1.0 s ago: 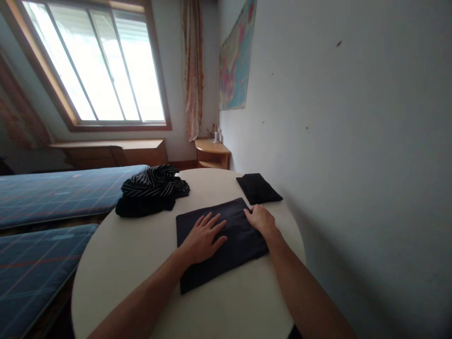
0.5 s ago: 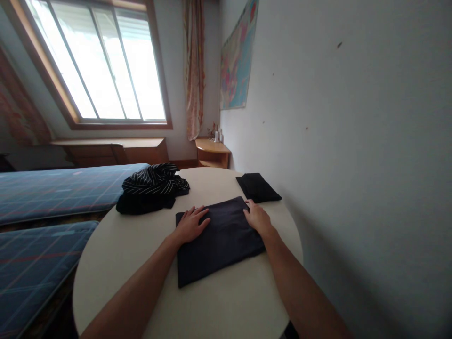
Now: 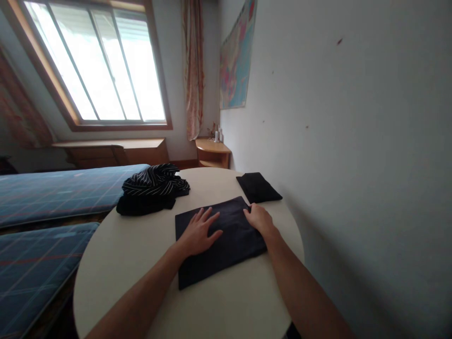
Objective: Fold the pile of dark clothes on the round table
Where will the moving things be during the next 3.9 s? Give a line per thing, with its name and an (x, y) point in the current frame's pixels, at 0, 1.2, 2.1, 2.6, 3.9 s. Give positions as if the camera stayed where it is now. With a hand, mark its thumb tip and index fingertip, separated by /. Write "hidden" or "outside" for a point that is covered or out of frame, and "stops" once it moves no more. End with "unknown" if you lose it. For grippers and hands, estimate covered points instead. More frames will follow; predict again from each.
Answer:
dark gray garment with white piping: (220, 239) (209, 243) (203, 246) (204, 239) (203, 226)
left hand: (220, 232)/(218, 214) (190, 204)/(192, 211) (187, 215)/(186, 213) (187, 215)/(186, 209) (181, 209)/(180, 205)
right hand: (245, 210)/(250, 208) (210, 198)/(213, 195) (181, 231)/(183, 225) (201, 275)/(190, 235) (205, 253)/(192, 233)

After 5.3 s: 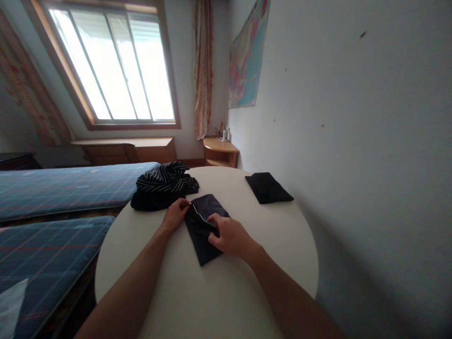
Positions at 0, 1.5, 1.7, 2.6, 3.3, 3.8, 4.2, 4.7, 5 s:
dark gray garment with white piping: (211, 226) (224, 214) (224, 212) (224, 213) (226, 216) (224, 214) (224, 220) (213, 216) (212, 209)
left hand: (190, 206)/(190, 204) (194, 215)/(195, 207) (198, 216)/(196, 208) (197, 213)/(199, 208) (215, 217)/(219, 214) (216, 227)/(220, 224) (218, 217)/(220, 217) (205, 216)/(207, 208) (228, 232)/(228, 217)
right hand: (212, 234)/(209, 222) (222, 216)/(216, 208) (216, 224)/(214, 216) (225, 230)/(218, 215) (236, 208)/(233, 207) (234, 233)/(231, 218) (229, 228)/(227, 225) (240, 227)/(233, 215) (236, 221)/(233, 215)

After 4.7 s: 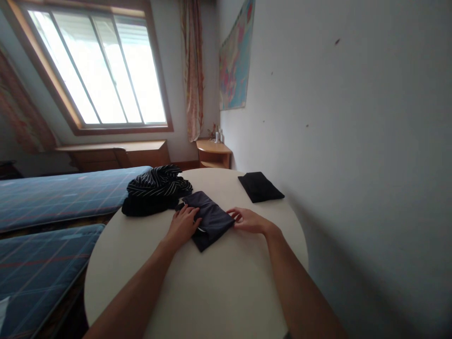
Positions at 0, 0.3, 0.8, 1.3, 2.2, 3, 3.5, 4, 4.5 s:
dark gray garment with white piping: (207, 218) (205, 210) (205, 211) (205, 211) (213, 233) (210, 233) (209, 233) (214, 236) (217, 238)
left hand: (199, 218)/(200, 210) (221, 233)/(222, 218) (213, 223)/(214, 221) (221, 224)/(215, 231) (200, 214)/(200, 202) (191, 208)/(192, 207) (202, 217)/(205, 210) unknown
right hand: (233, 227)/(226, 215) (229, 220)/(227, 215) (228, 223)/(227, 215) (232, 221)/(227, 213) (223, 220)/(224, 221) (206, 233)/(206, 216) (201, 235)/(202, 218) (215, 213)/(214, 204) (218, 213)/(222, 204)

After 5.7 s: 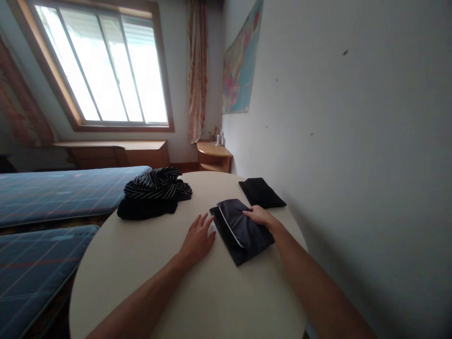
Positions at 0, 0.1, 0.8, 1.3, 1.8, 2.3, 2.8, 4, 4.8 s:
dark gray garment with white piping: (242, 229) (243, 227) (254, 180) (260, 190) (263, 189) stops
black shirt with white stripes: (157, 186) (157, 186) (157, 186) (157, 186) (157, 186) (157, 186) (157, 186) (203, 204) (205, 208)
right hand: (243, 212)/(245, 216) (244, 210)/(246, 211) (254, 170)/(257, 168) (264, 184)/(268, 183) (255, 189)/(258, 186) (222, 212)/(223, 208) (224, 217)/(222, 215) (235, 200)/(235, 195) (230, 208)/(227, 207)

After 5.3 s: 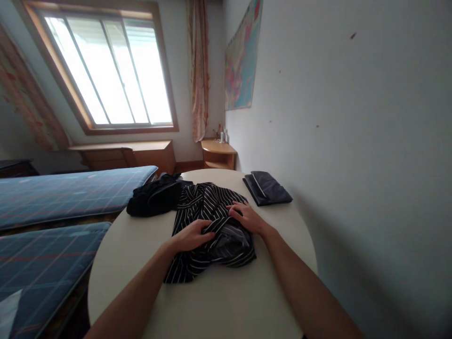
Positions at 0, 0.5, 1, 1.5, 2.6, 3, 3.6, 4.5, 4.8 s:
black shirt with white stripes: (210, 226) (207, 213) (205, 224) (208, 229) (211, 248) (214, 260) (214, 257) (214, 261) (213, 246)
left hand: (215, 232)/(215, 235) (190, 204)/(191, 206) (193, 210)/(194, 212) (198, 211)/(199, 200) (196, 212)/(193, 209) (193, 209)/(192, 213) (200, 222)/(203, 203) (187, 217)/(194, 205) (184, 202)/(187, 193)
right hand: (228, 212)/(227, 215) (225, 224)/(222, 213) (225, 225)/(223, 221) (232, 209)/(230, 206) (231, 224)/(229, 211) (234, 217)/(233, 216) (234, 218)/(233, 207) (239, 224)/(239, 222) (244, 200)/(244, 200)

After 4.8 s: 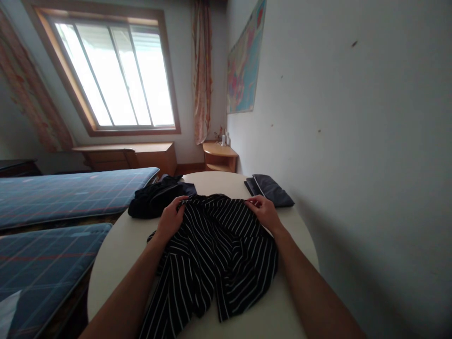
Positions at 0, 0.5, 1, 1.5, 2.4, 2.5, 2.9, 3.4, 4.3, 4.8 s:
black shirt with white stripes: (214, 250) (214, 250) (212, 245) (211, 248) (201, 246) (201, 245) (206, 246) (208, 244) (204, 232) (203, 232)
left hand: (185, 205)/(188, 196) (188, 225)/(193, 202) (182, 205)/(183, 200) (210, 238)/(211, 236) (179, 208)/(180, 209) (179, 208)/(180, 209) (181, 209)/(182, 210) (183, 209)/(183, 210) (186, 211)/(187, 212) (183, 207)/(181, 206)
right hand: (245, 203)/(245, 203) (240, 226)/(240, 204) (246, 208)/(239, 200) (241, 212)/(238, 205) (238, 238)/(239, 233) (240, 237)/(239, 235) (245, 220)/(245, 220) (245, 220)/(243, 218) (238, 207)/(243, 206) (233, 223)/(230, 216)

